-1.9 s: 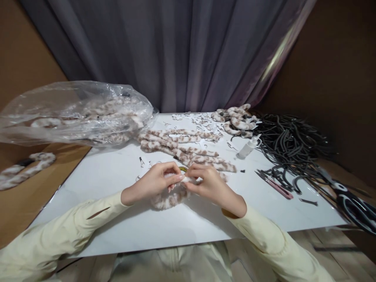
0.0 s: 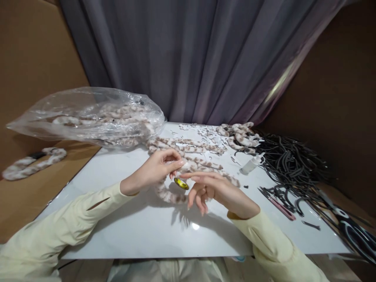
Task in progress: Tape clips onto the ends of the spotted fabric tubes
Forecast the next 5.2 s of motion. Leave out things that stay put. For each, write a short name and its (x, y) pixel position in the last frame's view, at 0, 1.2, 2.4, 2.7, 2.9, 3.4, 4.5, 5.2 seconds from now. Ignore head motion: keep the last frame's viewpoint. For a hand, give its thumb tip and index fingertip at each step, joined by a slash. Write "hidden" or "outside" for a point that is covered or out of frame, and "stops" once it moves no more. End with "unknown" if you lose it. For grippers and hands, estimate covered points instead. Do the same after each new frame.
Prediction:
spotted furry fabric tube: (167, 194) (173, 191) (189, 196) (190, 200) (188, 202) (185, 199) (186, 201) (191, 193)
white tape roll with yellow core: (181, 183) (185, 181) (214, 211) (213, 228) (205, 229) (195, 229) (189, 189) (198, 222)
left hand: (188, 161)/(183, 166) (191, 162)/(188, 165) (192, 191)/(199, 194) (193, 191)/(188, 198) (190, 190)/(187, 200) (193, 191)/(187, 200) (188, 178)/(187, 181) (189, 190)/(187, 196)
right hand: (193, 179)/(178, 180) (189, 169)/(183, 178) (201, 188)/(191, 188) (204, 192)/(199, 191) (208, 194)/(200, 197) (205, 200)/(198, 199) (197, 186)/(195, 182) (195, 191)/(190, 201)

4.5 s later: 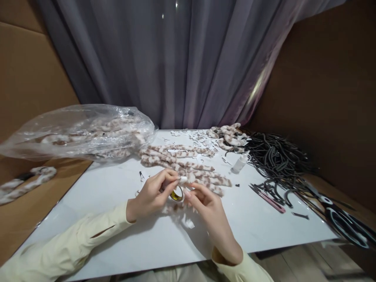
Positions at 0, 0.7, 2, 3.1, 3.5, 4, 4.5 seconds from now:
spotted furry fabric tube: (175, 205) (179, 197) (169, 201) (160, 211) (159, 211) (166, 210) (181, 203)
white tape roll with yellow core: (177, 193) (185, 224) (178, 218) (184, 211) (176, 211) (184, 211) (190, 166)
left hand: (176, 183)/(175, 185) (178, 195)/(176, 200) (184, 185)/(180, 190) (185, 184)/(184, 191) (186, 188)/(182, 195) (185, 193)/(184, 200) (184, 195)/(185, 202)
right hand: (185, 190)/(184, 186) (183, 195)/(179, 205) (178, 194)/(181, 210) (185, 196)/(183, 194) (192, 183)/(183, 179) (177, 199)/(176, 205) (193, 161)/(188, 159)

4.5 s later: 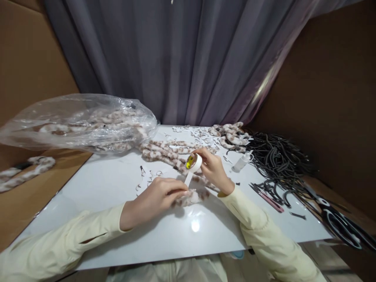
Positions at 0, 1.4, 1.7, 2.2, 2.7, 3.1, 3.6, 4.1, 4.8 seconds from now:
spotted furry fabric tube: (183, 199) (185, 196) (168, 205) (167, 214) (165, 213) (163, 204) (178, 196) (178, 198) (183, 202)
white tape roll with yellow core: (193, 162) (202, 182) (189, 201) (189, 208) (188, 220) (186, 218) (189, 217) (194, 208) (203, 215)
left hand: (187, 192)/(188, 198) (184, 186)/(178, 182) (188, 182)/(181, 178) (185, 186)/(189, 186) (188, 188)/(184, 182) (185, 180)/(180, 173) (190, 185)/(186, 176) (190, 185)/(184, 192) (191, 189)/(190, 195)
right hand: (197, 158)/(191, 155) (209, 178)/(199, 174) (188, 216)/(184, 214) (193, 221)/(182, 213) (192, 235)/(184, 228) (204, 218)/(195, 226) (187, 195)/(182, 201) (187, 192)/(188, 204) (192, 193)/(189, 198)

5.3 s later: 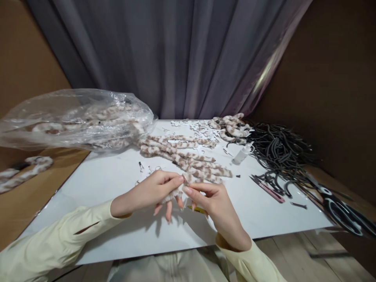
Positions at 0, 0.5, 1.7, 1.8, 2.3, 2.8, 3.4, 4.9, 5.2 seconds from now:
spotted furry fabric tube: (176, 196) (177, 195) (180, 194) (179, 194) (171, 199) (177, 196) (178, 195) (169, 193) (172, 194)
white tape roll with yellow core: (200, 208) hidden (199, 203) (201, 202) hidden hidden (196, 198) (192, 199) (191, 199)
left hand: (190, 181)/(188, 195) (187, 178)/(176, 193) (190, 178)/(184, 183) (192, 178)/(182, 185) (190, 186)/(178, 192) (190, 185)/(180, 191) (190, 181)/(176, 187) (187, 173)/(182, 187) (188, 180)/(179, 191)
right hand: (185, 188)/(182, 197) (183, 190)/(183, 195) (187, 187)/(190, 194) (190, 187)/(190, 190) (189, 188)/(187, 192) (193, 198)/(192, 203) (188, 186)/(186, 191) (181, 184)/(180, 194) (183, 182)/(184, 195)

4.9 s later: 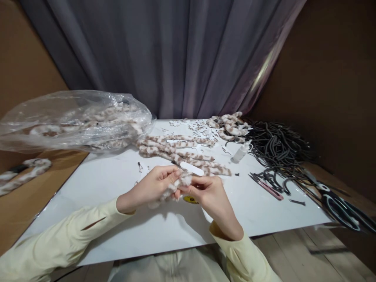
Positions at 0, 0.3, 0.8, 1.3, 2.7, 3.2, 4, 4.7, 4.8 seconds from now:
spotted furry fabric tube: (167, 193) (171, 193) (171, 195) (174, 191) (170, 203) (162, 197) (164, 173) (160, 174) (161, 174)
white tape roll with yellow core: (190, 198) (189, 199) (189, 204) (184, 205) (192, 180) (185, 178) (182, 162) (177, 168) (177, 173)
black and white scissors: (327, 193) (327, 193) (327, 193) (327, 193) (336, 197) (312, 189) (239, 166) (228, 160) (226, 160)
left hand: (185, 172)/(181, 186) (186, 180)/(177, 190) (186, 175)/(178, 189) (181, 176)/(181, 178) (188, 165)/(182, 174) (184, 160)/(176, 168) (190, 151)/(179, 159) stops
right hand: (179, 184)/(179, 194) (181, 182)/(183, 195) (177, 185)/(184, 193) (175, 184)/(185, 191) (343, 204)/(353, 213) unknown

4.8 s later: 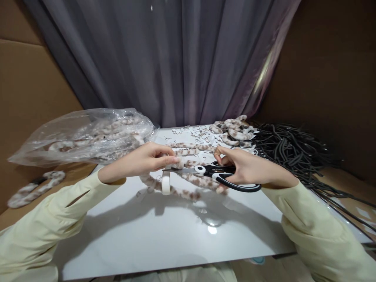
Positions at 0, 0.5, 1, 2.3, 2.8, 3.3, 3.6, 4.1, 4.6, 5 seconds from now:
spotted furry fabric tube: (154, 186) (154, 187) (148, 192) (174, 193) (175, 194) (178, 195) (176, 196) (174, 200) (176, 204) (176, 204)
white tape roll with yellow core: (166, 185) (180, 186) stops
black and white scissors: (212, 172) (213, 174) hidden (254, 198) stops
left hand: (180, 161)/(173, 169) (177, 156)/(170, 165) (170, 163)/(162, 175) (177, 179)/(174, 185) (178, 181)/(174, 189) (181, 184)/(175, 192) (178, 184)/(173, 193) (180, 186)/(176, 195) (181, 190)/(176, 199) (182, 194)/(176, 203)

